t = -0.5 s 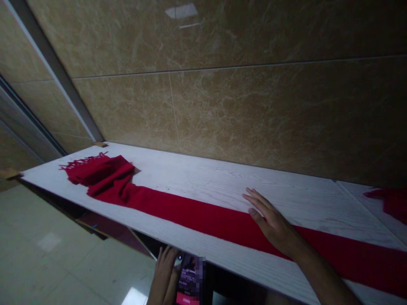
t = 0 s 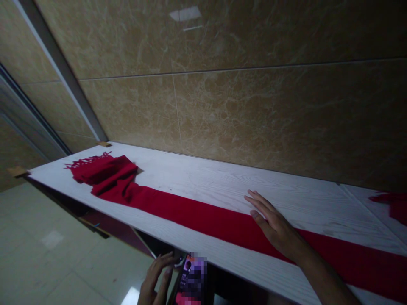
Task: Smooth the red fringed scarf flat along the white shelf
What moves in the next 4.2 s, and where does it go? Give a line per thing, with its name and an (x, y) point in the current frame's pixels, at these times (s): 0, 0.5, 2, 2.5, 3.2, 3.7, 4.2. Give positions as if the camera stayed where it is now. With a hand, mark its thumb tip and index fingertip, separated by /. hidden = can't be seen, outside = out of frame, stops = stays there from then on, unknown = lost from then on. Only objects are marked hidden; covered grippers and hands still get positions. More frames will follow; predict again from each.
red fringed scarf: (221, 225) (221, 225) (221, 225) (221, 225) (223, 221) (209, 214) (185, 210)
right hand: (250, 211)/(242, 199) (250, 211)/(241, 199) (248, 218)/(244, 203) (246, 216)/(243, 202) (176, 188)/(179, 178) (172, 197)/(179, 186) (191, 203)/(195, 190)

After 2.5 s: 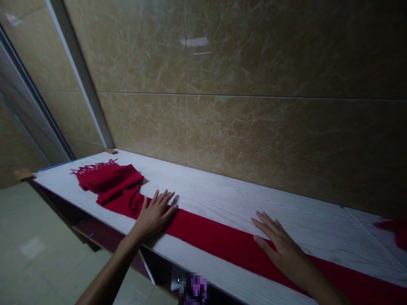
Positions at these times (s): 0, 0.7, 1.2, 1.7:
red fringed scarf: (226, 243) (229, 240) (214, 231) (190, 226)
left hand: (174, 206)/(174, 194) (171, 206)/(175, 194) (168, 205)/(172, 194) (168, 226)/(178, 217)
right hand: (252, 235)/(248, 220) (182, 202)/(185, 190) (177, 211)/(183, 199) (196, 217)/(199, 203)

